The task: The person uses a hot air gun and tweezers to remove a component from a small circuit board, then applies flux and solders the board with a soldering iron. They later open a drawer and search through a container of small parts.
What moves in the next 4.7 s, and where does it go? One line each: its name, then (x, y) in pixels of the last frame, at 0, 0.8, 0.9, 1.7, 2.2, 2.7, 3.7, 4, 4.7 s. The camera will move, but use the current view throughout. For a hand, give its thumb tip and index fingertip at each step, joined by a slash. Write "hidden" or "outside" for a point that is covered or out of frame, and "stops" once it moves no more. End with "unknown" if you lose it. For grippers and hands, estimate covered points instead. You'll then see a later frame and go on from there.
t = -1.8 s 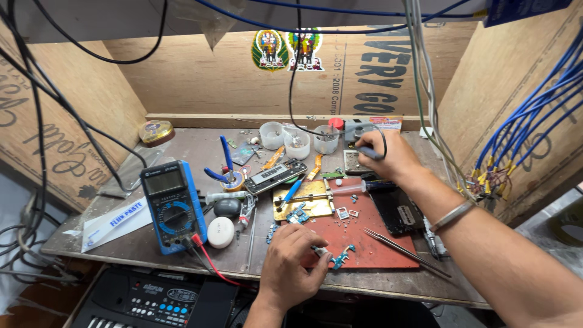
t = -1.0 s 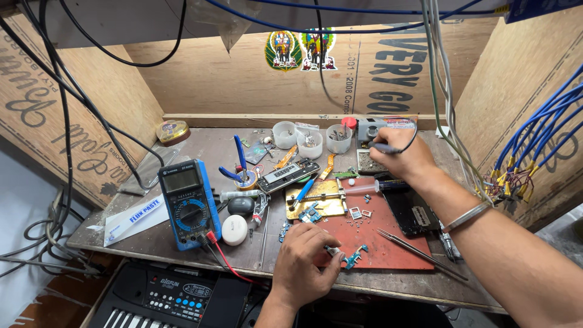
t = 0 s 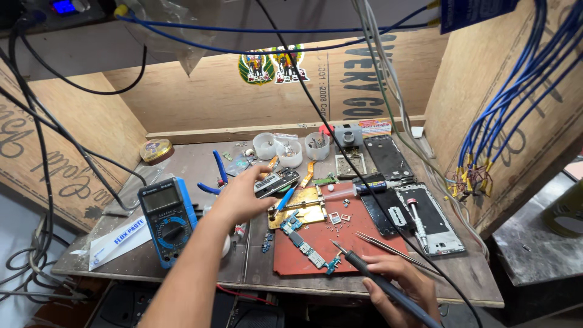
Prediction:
grey soldering iron: (383, 283) (382, 285) (382, 284) (372, 280) (381, 275) (389, 274) (387, 276) (389, 276) (393, 275)
phone frame with white label: (276, 183) (277, 184) (277, 184) (298, 142) (293, 148) stops
left hand: (276, 203)/(269, 170) (274, 210)/(269, 164) (274, 209)/(270, 165) (300, 163)/(287, 132) (276, 154)/(261, 128) (234, 198)/(233, 183) (264, 185)/(263, 176) (263, 199)/(258, 190) (250, 226)/(248, 219)
right hand: (369, 281)/(374, 267) (368, 282)/(373, 269) (369, 282)/(373, 269) (366, 283)/(375, 269) (377, 280)/(382, 265) (382, 275)/(384, 261) stops

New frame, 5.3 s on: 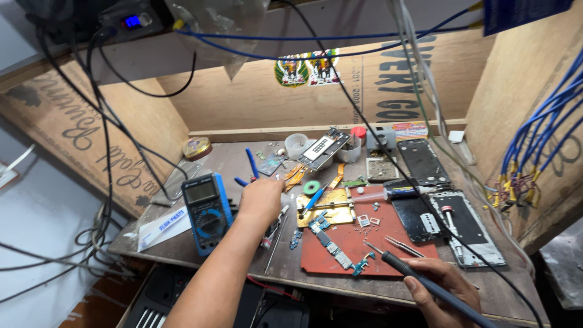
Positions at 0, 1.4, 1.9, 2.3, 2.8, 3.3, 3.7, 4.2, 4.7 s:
grey soldering iron: (423, 280) (420, 277) (389, 256) (399, 263) (412, 272) (361, 196) (308, 182) stops
left hand: (274, 194)/(280, 189) outside/(214, 322) (31, 77)/outside outside (271, 107)/(264, 103) (273, 230)/(268, 227) (284, 232)/(280, 231) stops
right hand: (411, 279)/(415, 265) (410, 277)/(415, 263) (399, 257)/(406, 244) unknown

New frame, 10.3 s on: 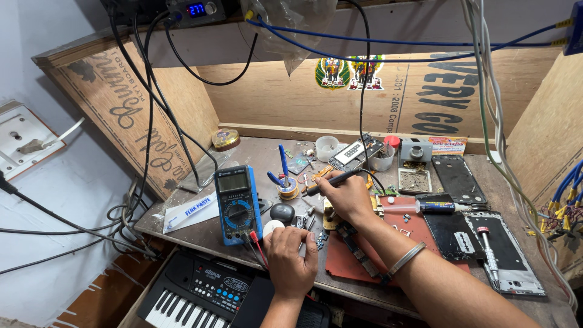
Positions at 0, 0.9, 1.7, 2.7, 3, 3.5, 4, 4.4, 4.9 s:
grey soldering iron: (335, 180) (484, 294) (481, 308) (478, 303) stops
long blue circuit board: (359, 254) (359, 254) (372, 272) stops
left hand: (313, 233)/(309, 240) (321, 236)/(315, 234) (388, 290)/(378, 265) (386, 291)/(379, 272) stops
right hand: (317, 179)/(321, 182) (458, 285)/(447, 277) (433, 303)/(431, 288) (427, 298)/(425, 286) stops

